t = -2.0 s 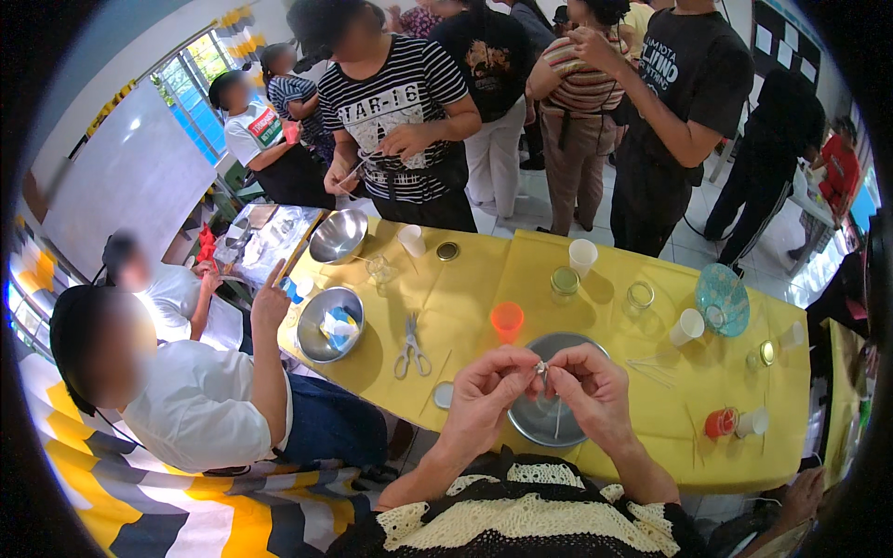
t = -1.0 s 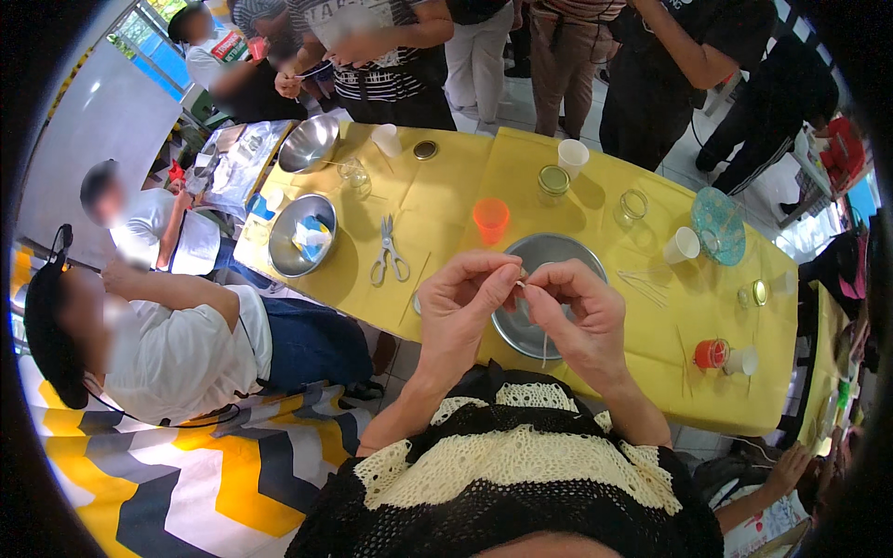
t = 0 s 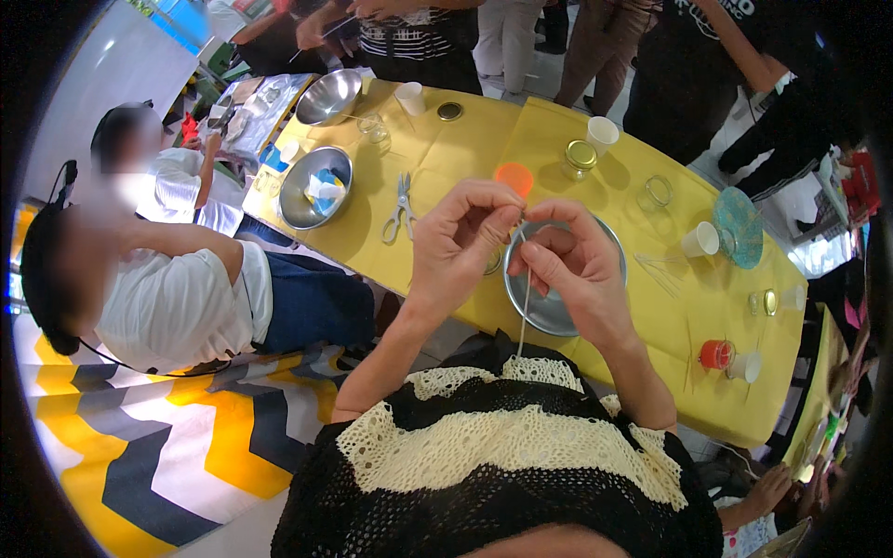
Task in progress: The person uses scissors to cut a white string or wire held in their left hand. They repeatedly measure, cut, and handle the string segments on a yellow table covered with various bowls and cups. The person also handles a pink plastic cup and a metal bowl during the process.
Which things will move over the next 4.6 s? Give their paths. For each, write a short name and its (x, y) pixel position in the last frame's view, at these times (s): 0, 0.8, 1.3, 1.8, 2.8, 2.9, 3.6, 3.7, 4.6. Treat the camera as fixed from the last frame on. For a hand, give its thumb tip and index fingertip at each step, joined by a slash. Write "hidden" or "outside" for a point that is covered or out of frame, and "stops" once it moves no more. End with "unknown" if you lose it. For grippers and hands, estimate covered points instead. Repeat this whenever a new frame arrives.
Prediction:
white candle wick with metal tab: (526, 296) (546, 304) (573, 265) (572, 263) (567, 256) (570, 257) (602, 265) (604, 266) (601, 176)
left hand: (511, 215)/(511, 206) (523, 220)/(532, 221) (567, 287)/(570, 286) (557, 259)/(563, 260) (550, 262)/(538, 229) (555, 266)/(542, 229) (563, 211)/(555, 181) (574, 190)/(567, 161) (583, 100)/(579, 80)
right hand: (532, 246)/(526, 219) (542, 320)/(534, 313) (590, 249)/(589, 244) (653, 229)/(646, 214) (571, 274)/(578, 267) (573, 273)/(581, 265) (588, 223)/(573, 220) (593, 201)/(575, 196) (613, 160)/(586, 168)

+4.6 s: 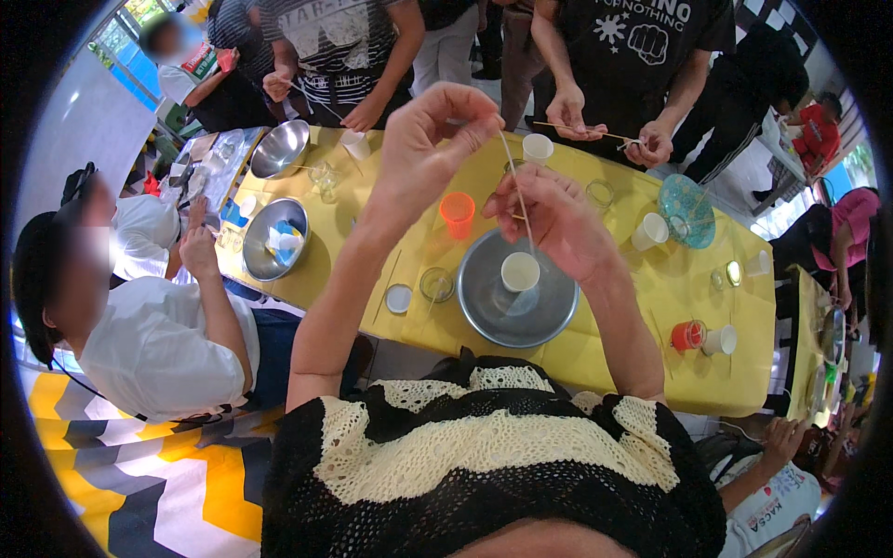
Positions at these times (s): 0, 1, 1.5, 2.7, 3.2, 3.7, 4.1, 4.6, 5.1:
white candle wick with metal tab: (519, 193) (502, 167) (560, 167) (579, 201) (574, 218) (591, 242) (587, 249) (586, 222) (524, 255)
left hand: (493, 127)/(487, 110) (484, 93)/(477, 74) (482, 196)/(487, 180) (494, 234)/(498, 223) (484, 229)/(490, 213) (506, 241)/(506, 226) (505, 250)/(505, 235) (503, 241)/(505, 235) (488, 260)/(486, 253)
right hand: (528, 176)/(505, 188) (504, 206)/(480, 204) (512, 194)/(500, 180) (516, 230)/(511, 221) (510, 225)/(505, 217) (530, 243)/(529, 235) (528, 250)/(529, 245) (533, 234)/(524, 224) (513, 255)/(508, 235)

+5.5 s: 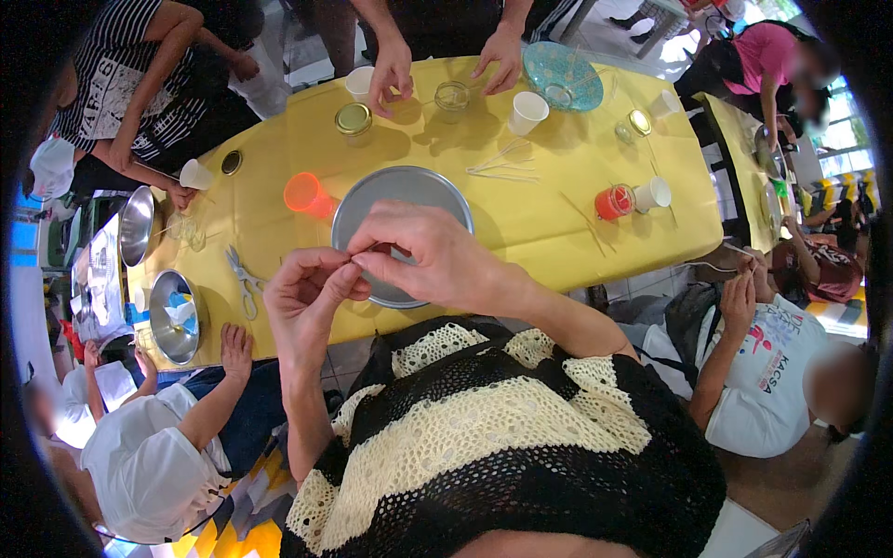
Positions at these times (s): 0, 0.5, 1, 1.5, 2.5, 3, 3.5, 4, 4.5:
white candle wick with metal tab: (361, 241) (377, 239) (331, 239) (357, 231) (358, 248) (361, 245) (350, 246) stops
left hand: (347, 270)/(342, 258) (345, 268)/(347, 247) (306, 272)/(294, 244) (324, 267)/(321, 246) (327, 259)/(312, 255) (327, 263)/(311, 261) (320, 268)/(302, 267) (321, 282)/(303, 265) (318, 277)/(295, 267)
right hand: (365, 263)/(361, 253) (361, 254)/(364, 249) (323, 253)/(321, 247) (340, 248)/(338, 244) (333, 266)/(327, 248) (336, 263)/(334, 241) (341, 269)/(326, 244) stops

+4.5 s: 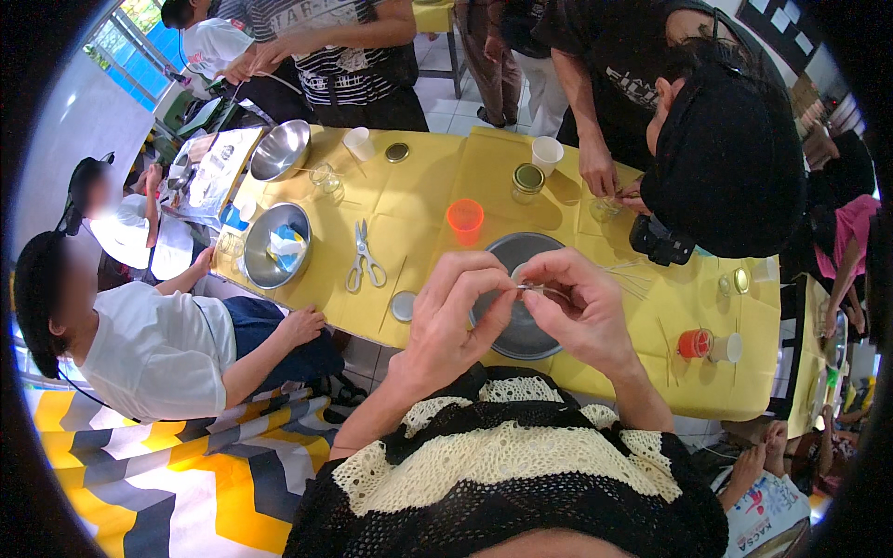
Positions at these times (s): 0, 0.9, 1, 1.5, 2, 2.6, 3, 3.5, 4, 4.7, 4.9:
white candle wick with metal tab: (547, 290) (506, 290) (502, 289) (512, 294) (529, 287) (533, 296) (536, 298) (535, 285) (533, 288) (500, 282) (438, 297)
left hand: (506, 294)/(505, 278) (482, 289)/(483, 279) (482, 292)/(484, 282) (500, 308)/(503, 284) (508, 302)/(509, 279) (509, 300)/(509, 281) (514, 294)/(513, 282) (521, 300)/(521, 282) (524, 295)/(520, 284) (493, 285)/(486, 281) (434, 283)/(426, 281)
right hand: (528, 298)/(526, 278) (518, 299)/(518, 279) (517, 302)/(516, 281) (516, 305)/(521, 272) (526, 303)/(529, 264) (527, 308)/(530, 269) (531, 307)/(528, 273) (542, 304)/(541, 268) (537, 305)/(537, 271) (506, 295)/(503, 270) (445, 287)/(438, 265)

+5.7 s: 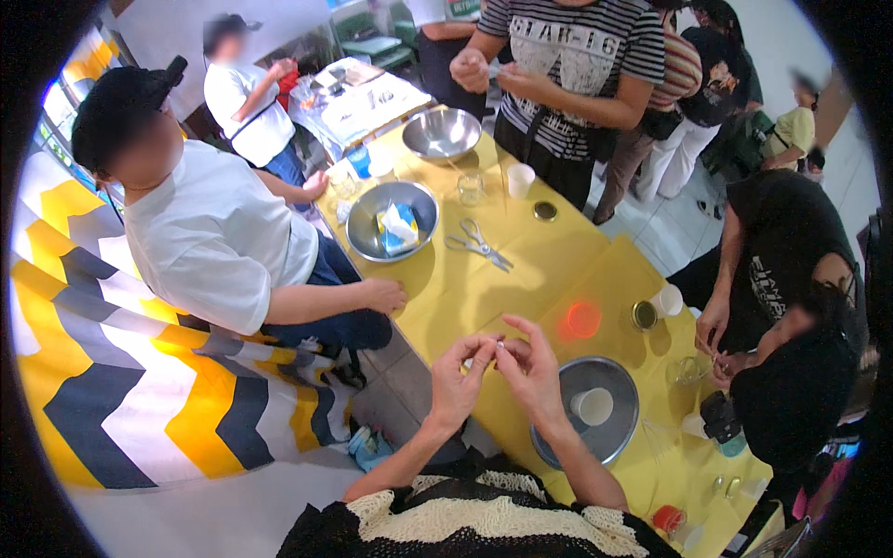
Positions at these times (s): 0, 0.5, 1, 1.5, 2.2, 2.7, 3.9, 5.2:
white candle wick with metal tab: (494, 349) (529, 361) (495, 356) (418, 353) (427, 320) (444, 297) (451, 344) (438, 306)
scissors with light gray handles: (479, 247) (479, 247) (479, 247) (478, 247) (488, 245) (470, 261) (457, 278) (446, 303)
left hand: (489, 347)/(490, 342) (518, 359)/(522, 347) (485, 338)/(490, 335) (408, 315)/(413, 314) (428, 291)/(438, 288) (443, 297)/(445, 289) (447, 307)/(462, 308) (438, 310)/(433, 301)
right hand: (500, 351)/(507, 320) (530, 369)/(546, 341) (504, 348)/(515, 318) (491, 264)/(499, 257) (496, 261)/(501, 262) (468, 292)/(471, 293) (465, 304)/(462, 301) (463, 338)/(470, 309)

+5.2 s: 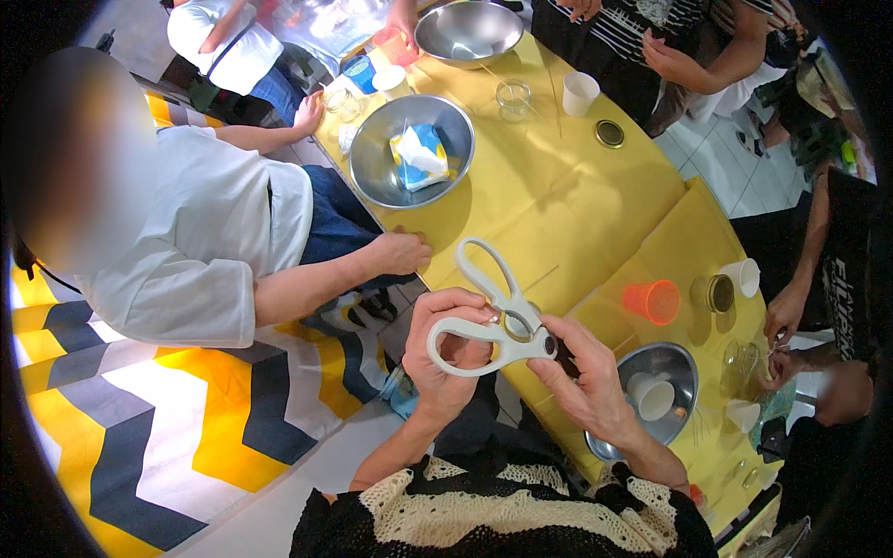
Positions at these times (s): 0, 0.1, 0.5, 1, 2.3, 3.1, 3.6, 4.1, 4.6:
white candle wick with metal tab: (493, 322) (491, 321) (492, 328) (510, 342) (518, 354) (523, 336) (505, 364) (507, 358) hidden
scissors with light gray handles: (505, 324) (502, 326) (499, 334) (521, 348) (529, 357) (531, 343) (528, 296) stops
left hand: (492, 329)/(484, 315) (493, 328)/(484, 315) (494, 338)/(479, 324) (510, 343)/(498, 335) (517, 360)/(506, 346) (516, 352)/(515, 332) (512, 310)/(517, 289) (513, 307)/(522, 293) (518, 310)/(523, 294)
right hand: (529, 368)/(538, 319) (526, 369)/(535, 317) (514, 377)/(528, 304) (508, 414)/(531, 286) (517, 412)/(552, 299) (520, 392)/(552, 303) (520, 331)/(551, 270) (518, 339)/(542, 276) (528, 324)/(535, 286)

